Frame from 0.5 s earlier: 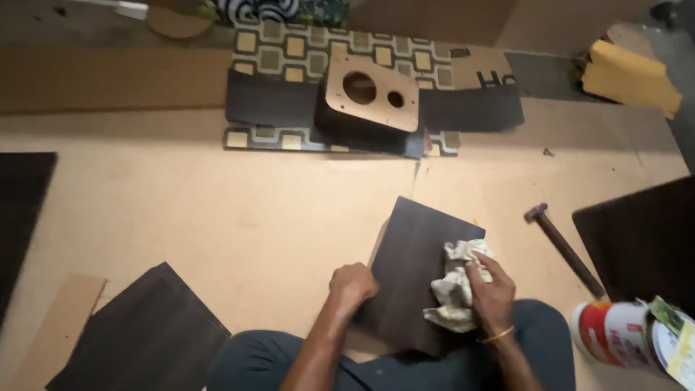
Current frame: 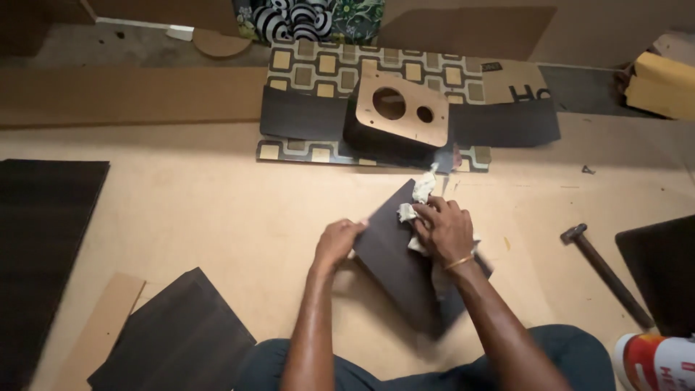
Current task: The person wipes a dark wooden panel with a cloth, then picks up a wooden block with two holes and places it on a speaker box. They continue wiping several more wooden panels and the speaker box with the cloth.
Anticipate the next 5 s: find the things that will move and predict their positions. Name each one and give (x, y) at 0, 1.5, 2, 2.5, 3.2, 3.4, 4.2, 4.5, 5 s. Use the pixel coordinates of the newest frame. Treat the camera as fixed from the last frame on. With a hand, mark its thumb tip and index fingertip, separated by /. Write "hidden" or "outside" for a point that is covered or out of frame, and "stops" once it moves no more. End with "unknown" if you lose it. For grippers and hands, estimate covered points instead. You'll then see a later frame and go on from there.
crumpled white cloth: (421, 217) (380, 246) (385, 231) (391, 228) (378, 257) (396, 269) (384, 254) (369, 267) (441, 297)
left hand: (363, 218)/(350, 219) (374, 222)/(380, 223) (371, 222)/(380, 226) (372, 219)/(378, 218) (368, 238)/(359, 254) (366, 238)/(353, 252) (362, 225)/(359, 245) (362, 218)/(361, 240) (382, 255)/(363, 245)
right hand: (414, 228)/(415, 213) (374, 259)/(370, 248) (377, 248)/(373, 237) (381, 232)/(378, 224) (387, 284)/(368, 269) (397, 296)/(380, 281) (376, 240)/(372, 231) (375, 257)/(364, 245) (448, 255)/(450, 248)

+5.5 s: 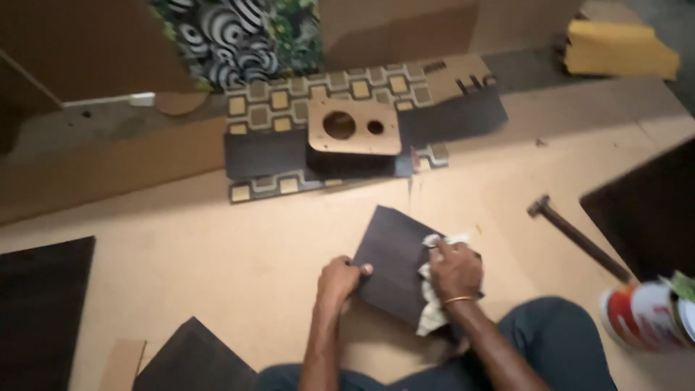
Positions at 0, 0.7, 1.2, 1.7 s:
crumpled white cloth: (434, 285) (582, 288) stops
left hand: (373, 274)/(354, 272) (415, 229)/(415, 228) unknown
right hand: (433, 254)/(435, 246) (417, 264)/(421, 262) unknown

